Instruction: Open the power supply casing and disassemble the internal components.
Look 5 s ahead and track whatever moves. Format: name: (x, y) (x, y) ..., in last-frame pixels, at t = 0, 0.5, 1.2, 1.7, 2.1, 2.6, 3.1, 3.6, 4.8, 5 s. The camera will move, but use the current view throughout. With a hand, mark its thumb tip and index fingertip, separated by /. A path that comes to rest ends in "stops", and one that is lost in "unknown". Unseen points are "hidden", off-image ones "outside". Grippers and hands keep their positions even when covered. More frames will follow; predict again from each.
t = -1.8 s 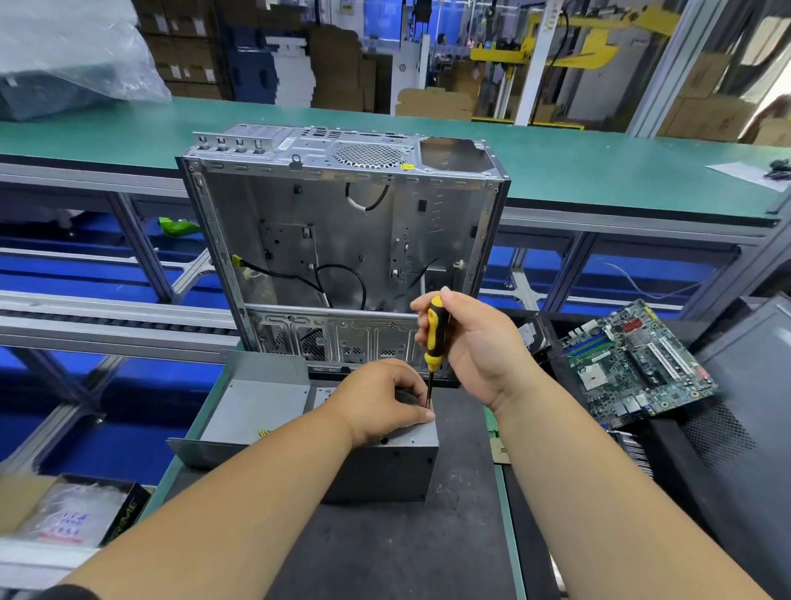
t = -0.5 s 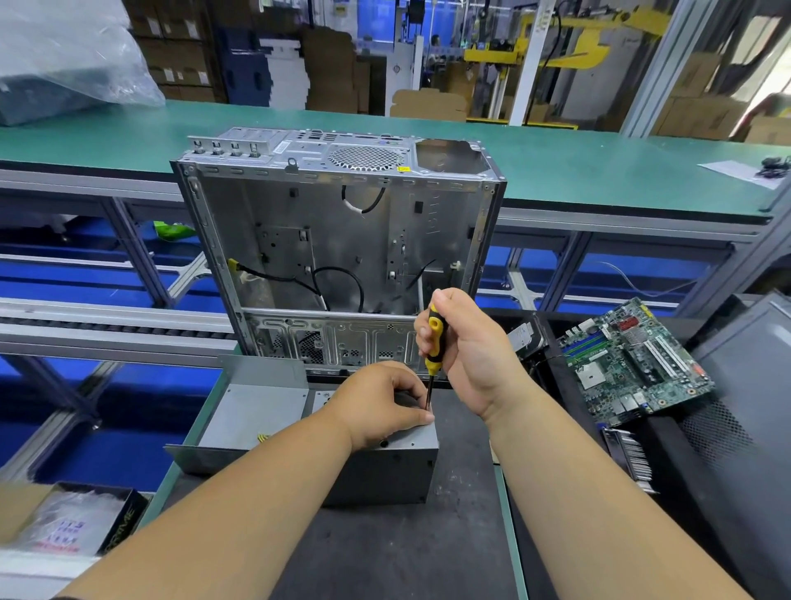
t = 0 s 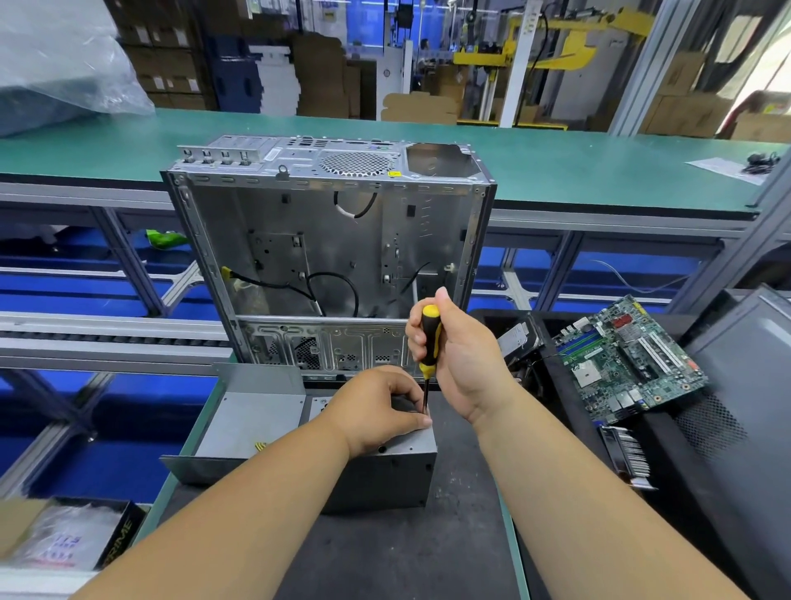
yellow and black screwdriver: (429, 346) (439, 346) (426, 352) (448, 347) (459, 354) (476, 348) (592, 359) (682, 416) (439, 376) (431, 375)
left hand: (432, 422)/(422, 416) (432, 421)/(424, 413) (418, 423)/(426, 415) (423, 422)/(428, 419) (431, 420)/(427, 418) (425, 406)/(423, 406) (475, 390)/(482, 388) (605, 488)/(602, 488) (375, 422)/(394, 412) (375, 429)/(393, 418)
right hand: (436, 289)/(413, 325) (438, 295)/(428, 318) (425, 296)/(417, 325) (472, 292)/(431, 331) (441, 335)/(462, 352) (469, 338)/(486, 349) (614, 341)/(617, 358) (707, 400)/(708, 419) (438, 355)/(453, 372) (429, 357)/(447, 372)

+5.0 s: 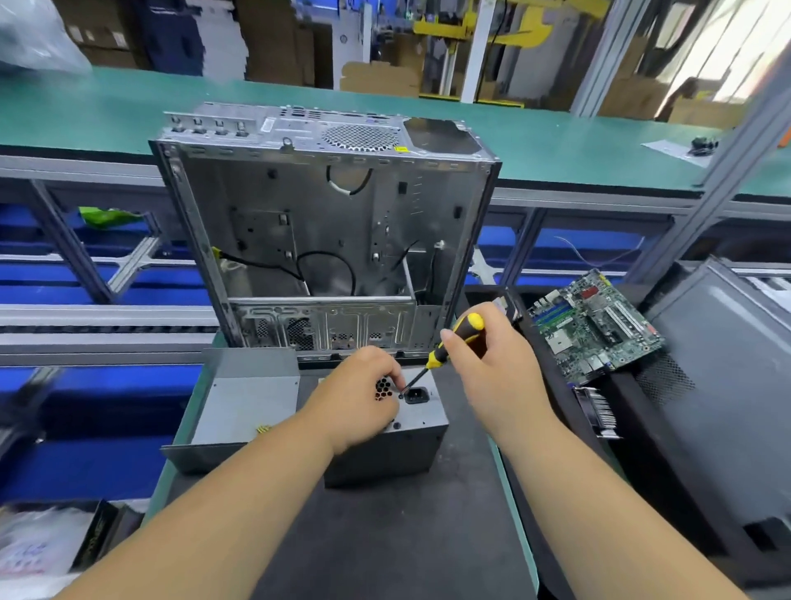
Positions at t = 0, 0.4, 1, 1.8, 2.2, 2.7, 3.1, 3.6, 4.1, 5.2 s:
yellow and black screwdriver: (447, 346) (439, 353) (428, 353) (422, 332) (414, 332) (404, 331) (414, 330) (412, 327) stops
left hand: (386, 402)/(404, 390) (392, 406)/(401, 391) (392, 405)/(399, 391) (401, 395)/(398, 390) stops
right hand: (445, 330)/(463, 343) (437, 336)/(453, 345) (424, 339)/(439, 345) (421, 323)/(412, 302) (397, 306)/(408, 268) (394, 304)/(393, 293) (417, 285)/(398, 297) (408, 294)/(397, 302) (413, 278)/(400, 296) (410, 276)/(389, 305)

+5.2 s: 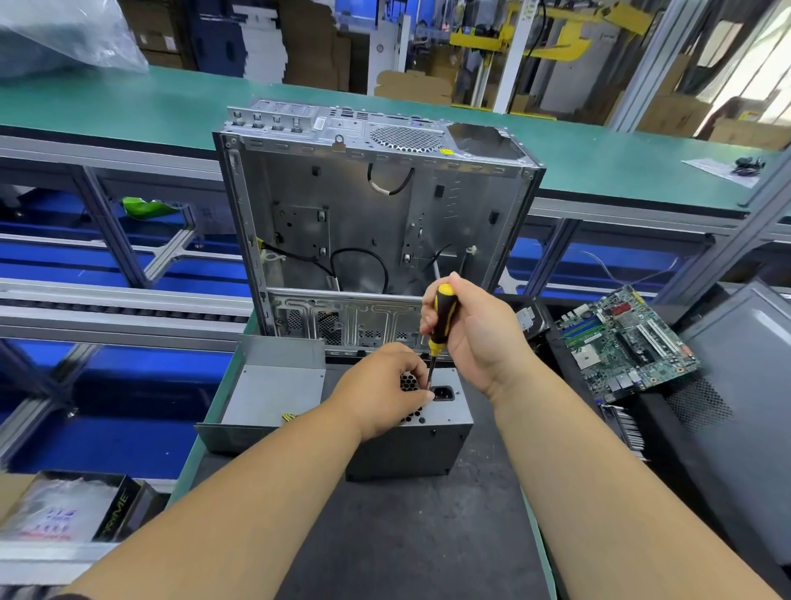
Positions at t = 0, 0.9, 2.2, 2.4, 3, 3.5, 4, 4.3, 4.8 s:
right hand: (447, 276)/(426, 303) (448, 269)/(427, 299) (447, 280)/(430, 297) (455, 276)/(428, 300) (449, 279)/(430, 299) (445, 282)/(442, 301) (463, 278)/(428, 295) (455, 282)/(443, 300) (470, 275)/(425, 298)

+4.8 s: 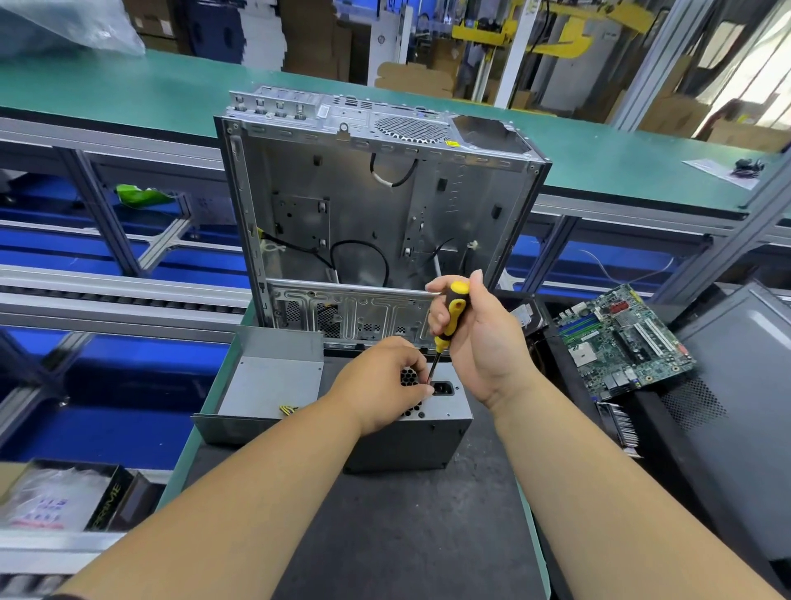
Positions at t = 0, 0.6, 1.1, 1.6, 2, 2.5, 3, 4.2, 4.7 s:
yellow and black screwdriver: (450, 323) (450, 321) (449, 320) (456, 322) (458, 323) (490, 299) (463, 367) (452, 383) (446, 385)
left hand: (432, 389)/(423, 385) (431, 388)/(423, 384) (433, 388)/(424, 385) (409, 387)/(428, 385) (414, 384)/(431, 378) (420, 355)/(427, 363) (435, 373)/(419, 381) (437, 369)/(418, 381) (433, 379)/(423, 382)
right hand: (473, 269)/(428, 292) (472, 268)/(430, 296) (457, 281)/(436, 297) (469, 276)/(446, 298) (456, 284)/(446, 296) (508, 262)/(486, 266) (438, 382)/(438, 377) (425, 391)/(424, 385) (437, 382)/(429, 379)

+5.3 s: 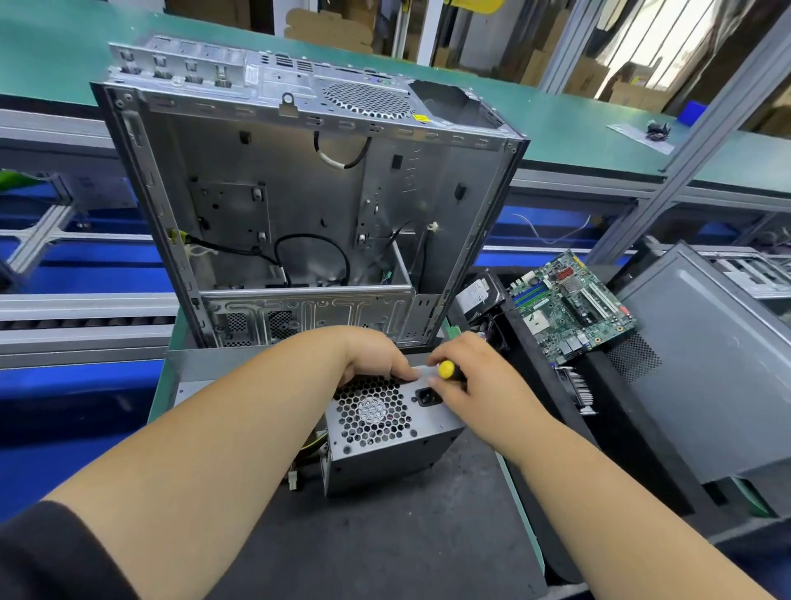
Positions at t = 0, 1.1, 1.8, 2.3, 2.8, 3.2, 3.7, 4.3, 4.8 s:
yellow and black screwdriver: (452, 371) (473, 427) (474, 429) (474, 427) (476, 422) (541, 371) (629, 376) (557, 354) (450, 356)
grey power supply unit with fan grille: (391, 433) (390, 434) (394, 434) (392, 436) (404, 434) (411, 435) (411, 435) (411, 435) (402, 434)
left hand: (417, 375)/(398, 383) (417, 382)/(406, 392) (421, 399)/(421, 394) (416, 390)/(420, 379) (412, 369)/(406, 388) (502, 368)/(501, 382) (569, 422)/(562, 435) (545, 394)/(546, 389) (377, 383)/(385, 360)
right hand: (428, 376)/(429, 366) (430, 395)/(432, 403) (428, 391)/(431, 400) (427, 391)/(435, 400) (427, 389)/(432, 397) (523, 353)/(507, 354) (627, 355)/(630, 380) (554, 370)/(548, 359) (424, 388)/(439, 374)

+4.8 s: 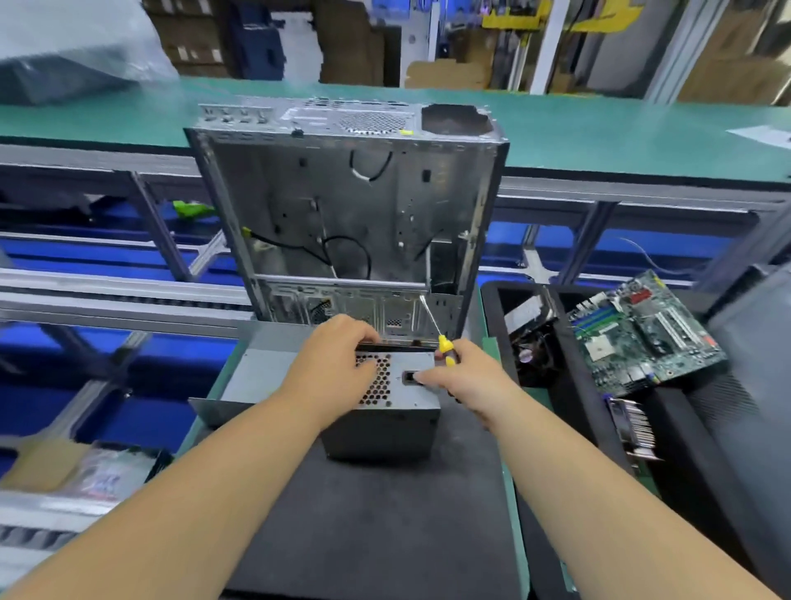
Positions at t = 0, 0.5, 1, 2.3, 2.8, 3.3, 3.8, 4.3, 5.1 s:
yellow and black screwdriver: (446, 349) (438, 345) (443, 303) (390, 293) (398, 290) (397, 293) (390, 301) (401, 297) (394, 289)
left hand: (368, 358)/(380, 341) (374, 363)/(371, 341) (396, 361)/(384, 351) (400, 359)/(385, 352) (400, 360)/(384, 353) (401, 363)/(385, 353) (400, 369)/(386, 357) (395, 354)/(382, 364) (396, 349)/(386, 352)
right hand: (414, 373)/(436, 366) (419, 368)/(435, 353) (442, 299)/(442, 290) (387, 280)/(384, 255) (406, 258)/(400, 275) (408, 260)/(398, 270) (391, 257)/(387, 280) (409, 250)/(396, 270) (399, 245)/(391, 262)

